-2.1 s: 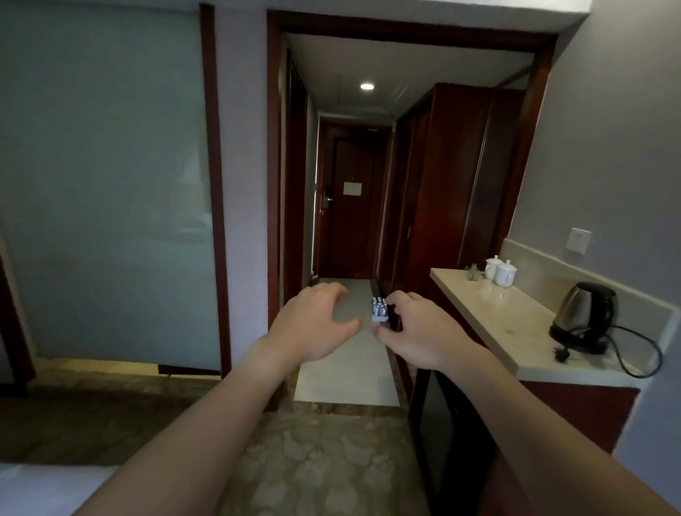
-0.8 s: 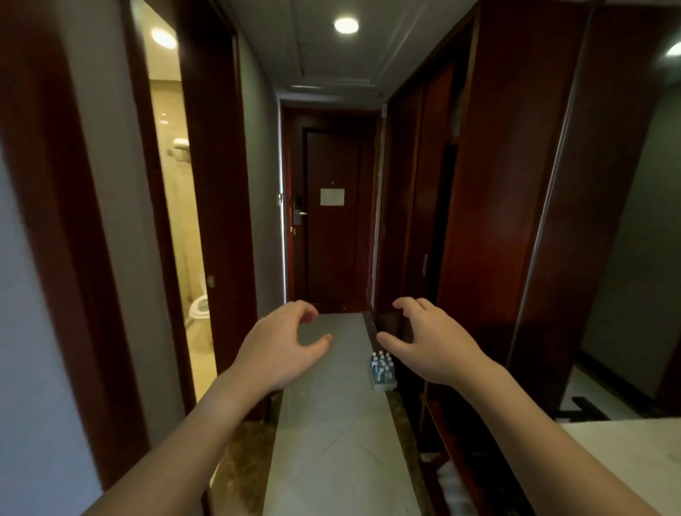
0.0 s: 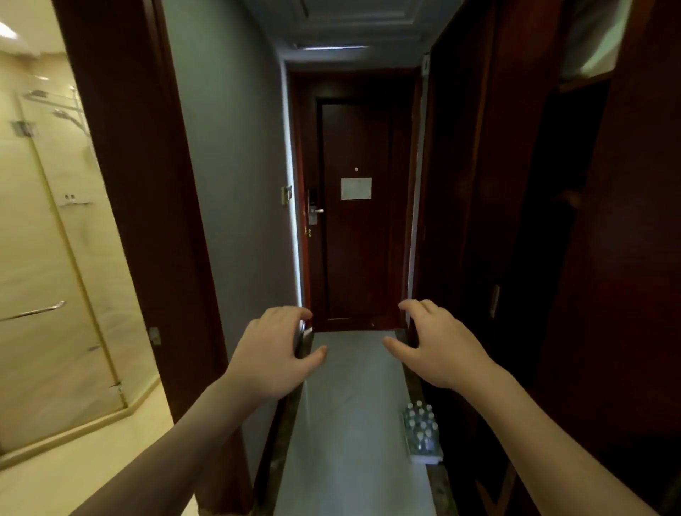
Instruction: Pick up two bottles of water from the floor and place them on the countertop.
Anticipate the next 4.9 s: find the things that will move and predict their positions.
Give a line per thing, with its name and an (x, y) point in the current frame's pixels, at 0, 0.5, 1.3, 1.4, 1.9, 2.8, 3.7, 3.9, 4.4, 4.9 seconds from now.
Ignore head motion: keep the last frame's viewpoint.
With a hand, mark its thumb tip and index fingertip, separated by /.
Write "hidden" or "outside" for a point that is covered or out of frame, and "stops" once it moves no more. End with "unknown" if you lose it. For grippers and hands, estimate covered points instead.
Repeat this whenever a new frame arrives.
clear water bottle with white cap: hidden hidden hidden hidden (411, 412) (411, 412) (415, 408) (427, 367) (433, 217) (423, 174)
clear water bottle with white cap: hidden hidden hidden hidden (417, 420) (417, 420) (424, 421) (435, 379) (439, 219) (428, 176)
left hand: (330, 337)/(315, 301) (342, 261)/(337, 251) (380, 246)/(379, 241) (385, 250)/(386, 245) (406, 256)/(413, 256) (412, 388)/(418, 387) (415, 415)/(419, 409) (425, 375)/(427, 368) (439, 220)/(443, 209) (428, 172)/(433, 163)
right hand: (380, 329)/(396, 293) (365, 257)/(378, 242) (392, 248)/(402, 243) (396, 251)/(408, 247) (411, 256)/(426, 257) (418, 394)/(428, 401) (417, 418)/(426, 422) (427, 377)/(437, 380) (438, 221)/(450, 215) (430, 175)/(443, 168)

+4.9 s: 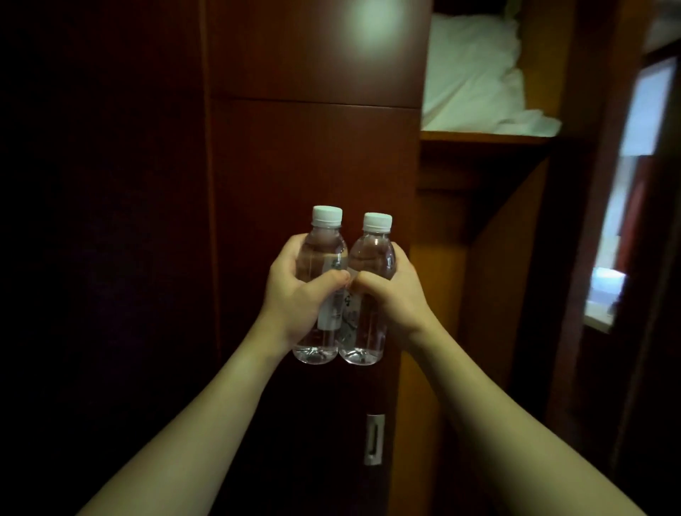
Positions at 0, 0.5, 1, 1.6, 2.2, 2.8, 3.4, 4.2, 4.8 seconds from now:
clear water bottle with white cap: (321, 287) outside outside outside outside outside outside outside outside
clear water bottle with white cap: (368, 290) outside outside outside outside outside outside outside outside
left hand: (346, 276)/(335, 247) outside outside outside outside outside outside outside outside
right hand: (347, 284)/(357, 256) outside outside outside outside outside outside outside outside

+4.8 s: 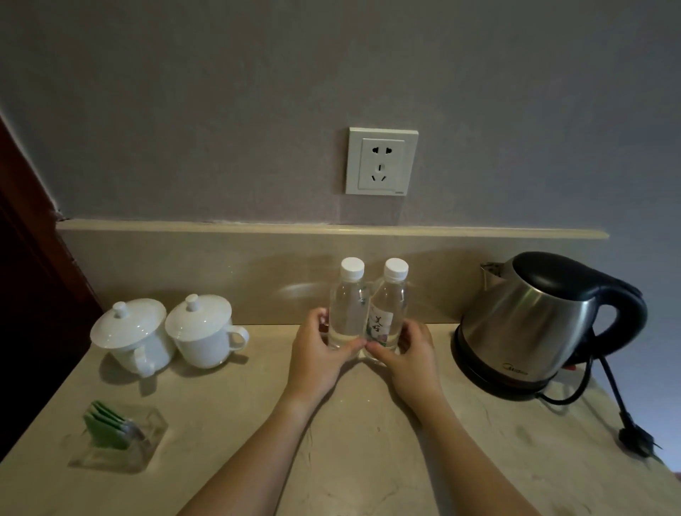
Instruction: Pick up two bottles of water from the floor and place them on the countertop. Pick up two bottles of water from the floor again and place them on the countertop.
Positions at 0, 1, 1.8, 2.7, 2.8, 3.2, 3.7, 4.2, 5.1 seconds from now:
left hand: (365, 343)/(336, 316) (346, 334)/(335, 303) (253, 375)/(237, 358) unknown
right hand: (366, 349)/(386, 323) (371, 334)/(381, 311) (285, 370)/(301, 334) unknown

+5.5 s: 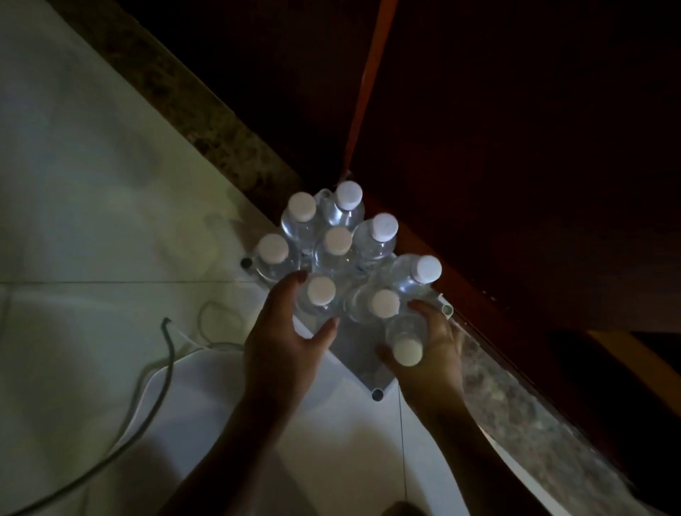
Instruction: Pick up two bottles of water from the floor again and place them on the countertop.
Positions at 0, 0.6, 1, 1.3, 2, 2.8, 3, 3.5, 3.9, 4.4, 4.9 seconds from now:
clear water bottle with white cap: (318, 298) (420, 221) hidden hidden hidden hidden hidden hidden hidden hidden hidden
clear water bottle with white cap: (405, 339) (610, 317) hidden hidden hidden hidden hidden hidden hidden hidden hidden
left hand: (343, 322)/(310, 275) (584, 274)/(403, 128) unknown
right hand: (379, 348)/(404, 299) (485, 354)/(605, 216) unknown

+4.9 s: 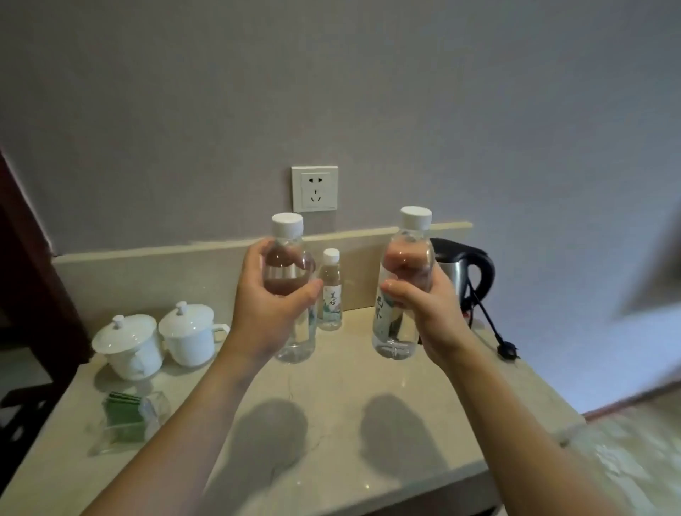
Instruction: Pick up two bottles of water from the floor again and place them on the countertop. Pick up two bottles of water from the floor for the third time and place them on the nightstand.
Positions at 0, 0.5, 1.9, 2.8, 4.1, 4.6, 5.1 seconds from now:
clear water bottle with white cap: (291, 289) (304, 341) (272, 298) (274, 298) hidden hidden hidden
clear water bottle with white cap: (403, 284) (370, 328) (357, 287) (354, 285) hidden hidden hidden
left hand: (323, 282)/(297, 251) (322, 343)/(297, 314) (280, 325)/(266, 302) (302, 323)/(251, 306) unknown
right hand: (381, 293)/(386, 265) (360, 339)/(357, 310) (352, 312)/(359, 293) (333, 319)/(370, 289) unknown

